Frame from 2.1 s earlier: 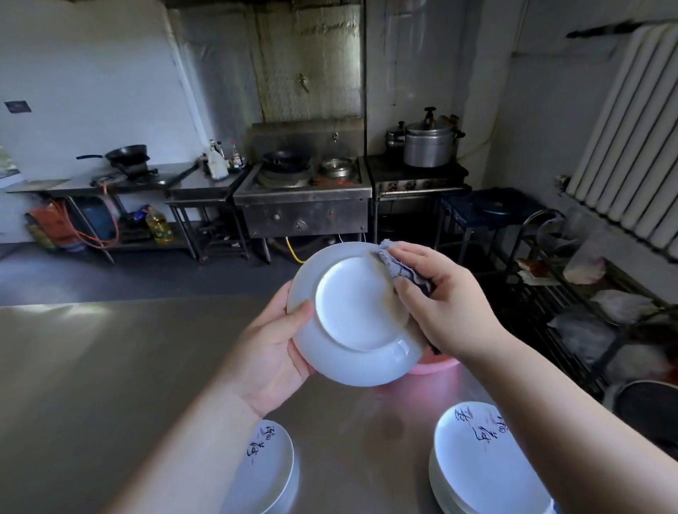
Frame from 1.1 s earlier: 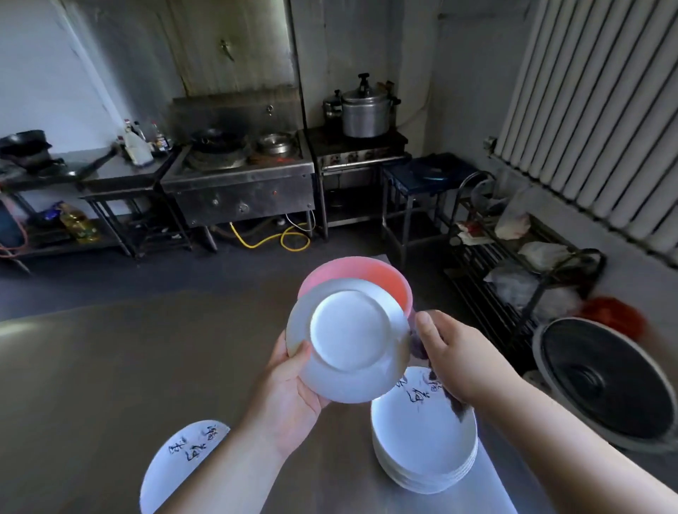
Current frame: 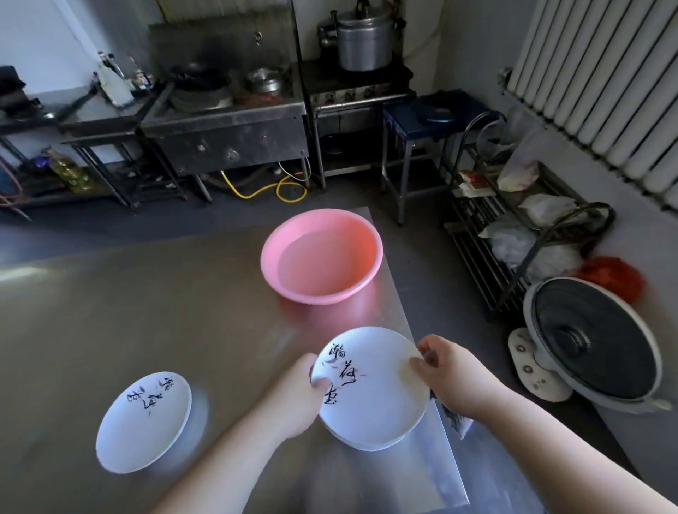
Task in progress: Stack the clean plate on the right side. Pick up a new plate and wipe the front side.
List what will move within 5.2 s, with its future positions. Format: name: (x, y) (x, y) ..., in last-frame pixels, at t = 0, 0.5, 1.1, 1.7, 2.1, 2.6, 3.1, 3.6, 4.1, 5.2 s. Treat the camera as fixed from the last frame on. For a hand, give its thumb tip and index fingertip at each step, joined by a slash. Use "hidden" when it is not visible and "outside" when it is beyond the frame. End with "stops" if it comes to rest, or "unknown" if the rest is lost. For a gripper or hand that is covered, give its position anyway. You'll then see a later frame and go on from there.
white plate with calligraphy: (143, 422) (143, 422) (143, 422) (125, 422) (125, 419) (154, 436) (232, 460) (229, 458) (238, 453) (235, 458)
gray cloth: (458, 421) (386, 390) (314, 360) (194, 436) (189, 412) (227, 427) (301, 454) (239, 436) (242, 448) (251, 412)
left hand: (321, 376)/(329, 374) (322, 373)/(319, 367) (225, 370)/(220, 354) (104, 434)/(109, 426) (108, 437)/(113, 421) (130, 460)/(135, 437) (203, 484)/(207, 463) (218, 490)/(211, 442) stops
right hand: (413, 361)/(415, 362) (406, 359)/(408, 347) (295, 355)/(305, 341) (176, 413)/(189, 403) (185, 411)/(194, 406) (216, 426)/(224, 408) (286, 457)/(297, 437) (238, 469)/(248, 427) outside/(243, 468) (238, 463)/(250, 417)

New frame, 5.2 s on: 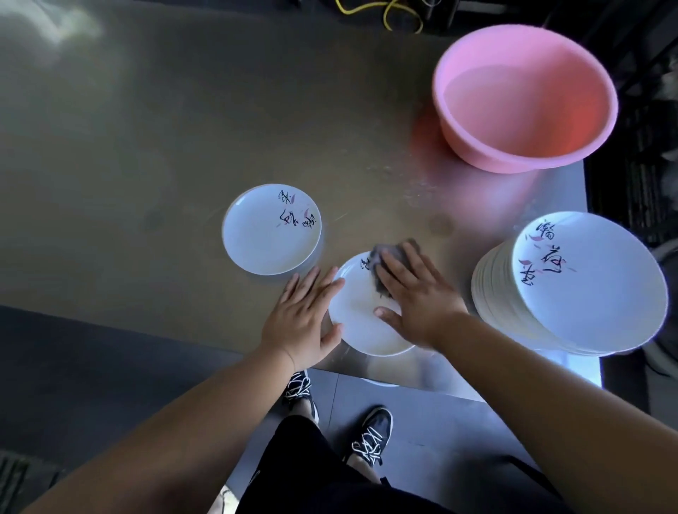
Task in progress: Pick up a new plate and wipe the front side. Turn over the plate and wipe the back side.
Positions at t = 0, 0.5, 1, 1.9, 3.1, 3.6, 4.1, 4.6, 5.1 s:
white plate with calligraphy: (378, 303) (378, 302) (379, 297) (376, 290) (366, 287) (365, 288) (367, 280) (369, 284) (402, 219)
gray cloth: (390, 263) (388, 258) (417, 291) (414, 301) (407, 291) (400, 304) (376, 329) (415, 317) (441, 267)
left hand: (337, 320)/(336, 278) (340, 321)/(337, 278) (343, 322)/(336, 277) (348, 325)/(338, 317) (355, 335)/(359, 322) (351, 340)/(350, 314) (356, 335)/(354, 310) (341, 285)/(315, 269) (348, 188)/(338, 217)
right hand: (376, 308)/(380, 268) (376, 297)/(385, 255) (395, 332)/(409, 296) (379, 335)/(402, 298) (377, 323)/(396, 289) (373, 345)/(387, 310) (375, 340)/(379, 337) (401, 285)/(419, 292) (472, 215)/(458, 234)

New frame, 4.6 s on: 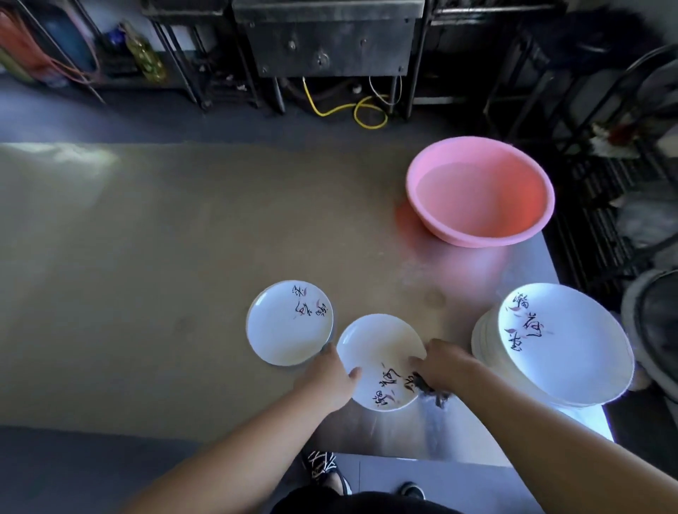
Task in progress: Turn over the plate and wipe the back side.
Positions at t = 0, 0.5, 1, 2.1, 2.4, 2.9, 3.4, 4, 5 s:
white plate with calligraphy: (381, 361) (402, 310) (437, 226) (604, 252) (615, 286) (636, 309) (599, 348) (574, 287) (589, 265)
gray cloth: (428, 388) (442, 345) (569, 195) outside outside outside outside outside outside
left hand: (357, 366)/(331, 352) (357, 293)/(350, 313) (391, 235)/(395, 192) (622, 332)/(581, 222) (628, 373)/(597, 256) (653, 423)/(617, 275) (673, 411)/(627, 281) (634, 365)/(595, 259) (609, 330)/(588, 236)
right hand: (411, 358)/(427, 362) (457, 300)/(450, 314) (575, 192)/(565, 184) (661, 404)/outside outside outside outside outside outside

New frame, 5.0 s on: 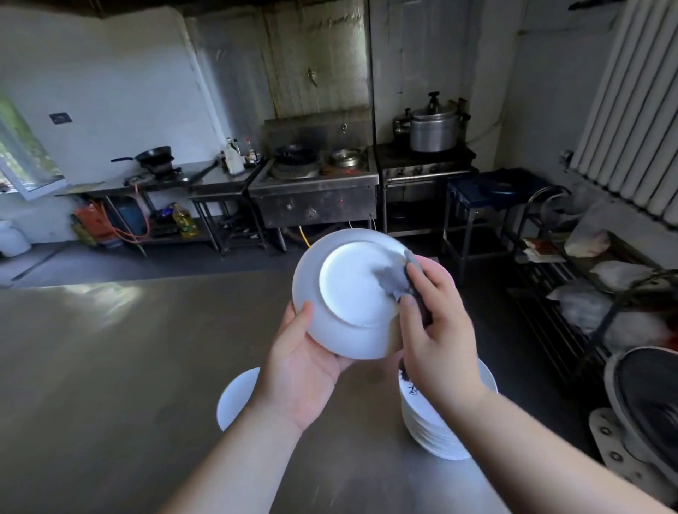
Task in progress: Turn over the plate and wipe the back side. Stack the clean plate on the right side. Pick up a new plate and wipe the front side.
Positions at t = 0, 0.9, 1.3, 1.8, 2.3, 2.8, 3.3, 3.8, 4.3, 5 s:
white plate with calligraphy: (356, 294) (332, 295) (360, 346) (435, 366) (446, 386) (448, 388) (457, 385) stops
white plate with calligraphy: (239, 397) (239, 397) (239, 397) (239, 397) (239, 397) (239, 397) (239, 397) (245, 395) (248, 389) (324, 433)
gray cloth: (398, 282) (359, 265) (419, 386) (492, 392) (493, 367) (492, 362) (365, 349) (286, 400) (290, 398) (369, 443)
left hand: (321, 304)/(326, 274) (299, 302)/(305, 277) (326, 332)/(339, 314) (383, 323)/(414, 340) (409, 367)/(403, 366) (409, 372)/(402, 369) (285, 377)/(282, 384) (222, 413)/(218, 407) (219, 408)/(224, 401) (294, 453)/(297, 440)
right hand: (406, 296)/(407, 264) (368, 266)/(370, 254) (404, 329)/(416, 371) (488, 337)/(476, 373) (493, 367)/(491, 364) (488, 357)/(492, 357) (360, 345)/(366, 345) (279, 395)/(287, 386) (289, 394)/(296, 384) (366, 439)/(374, 427)

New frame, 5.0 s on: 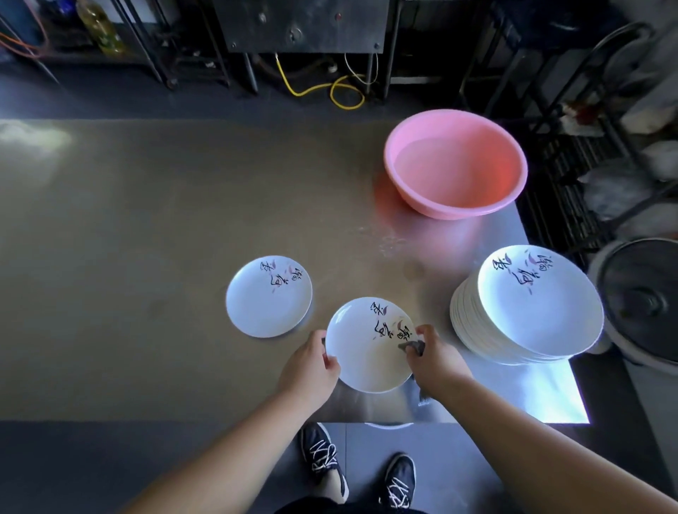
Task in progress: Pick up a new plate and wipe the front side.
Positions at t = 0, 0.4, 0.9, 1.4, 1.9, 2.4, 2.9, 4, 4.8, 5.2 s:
white plate with calligraphy: (372, 344) (370, 346) (369, 344) (372, 344) (371, 341) (371, 341) (369, 358) (365, 343) (367, 341) (365, 335)
gray cloth: (414, 348) (394, 327) (365, 316) (370, 323) (389, 358) (401, 333) (400, 352) (394, 334) (394, 317) (397, 319)
left hand: (330, 357)/(331, 343) (342, 367)/(324, 325) (345, 375)/(328, 330) (345, 374)/(327, 331) (342, 372)/(326, 328) (343, 371)/(326, 328) (357, 397)/(333, 370) (348, 392)/(344, 373) (347, 391)/(345, 366) (353, 382)/(351, 364)
right hand: (413, 345)/(417, 330) (391, 325)/(391, 316) (358, 357)/(359, 315) (360, 371)/(361, 327) (377, 418)/(382, 374) (389, 376)/(394, 329) (380, 391)/(393, 344) (384, 372)/(391, 325) (386, 350)/(389, 312) (382, 348)/(392, 315)

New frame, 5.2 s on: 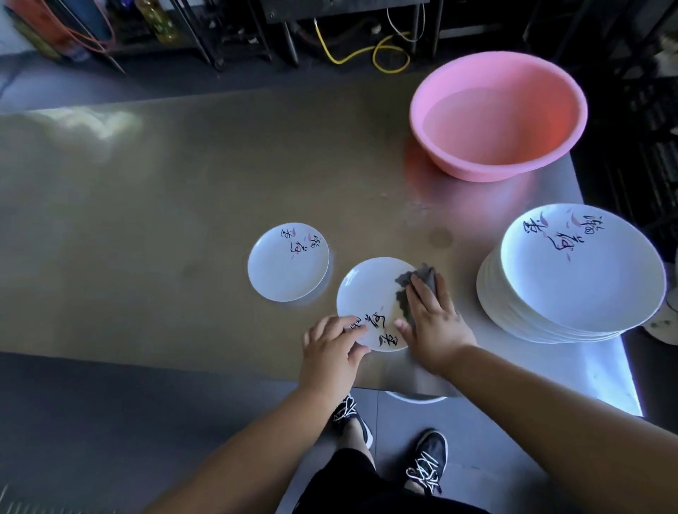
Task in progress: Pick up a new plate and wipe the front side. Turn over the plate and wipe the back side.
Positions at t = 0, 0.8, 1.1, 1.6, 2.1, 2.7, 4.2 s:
white plate with calligraphy: (382, 304) (386, 300) (384, 296) (384, 181) (435, 93) (510, 124) outside
gray cloth: (415, 288) (430, 335) (426, 323) (442, 227) (534, 14) outside outside
left hand: (366, 349)/(365, 332) (356, 304)/(339, 293) (365, 291)/(339, 286) (329, 181)/(329, 166) (360, 95)/(378, 61) (438, 134)/(455, 88) (659, 189)/(611, 72)
right hand: (396, 317)/(411, 285) (420, 295)/(444, 299) (416, 272)/(427, 314) (447, 169)/(453, 164) outside (491, 164)/(547, 1) outside

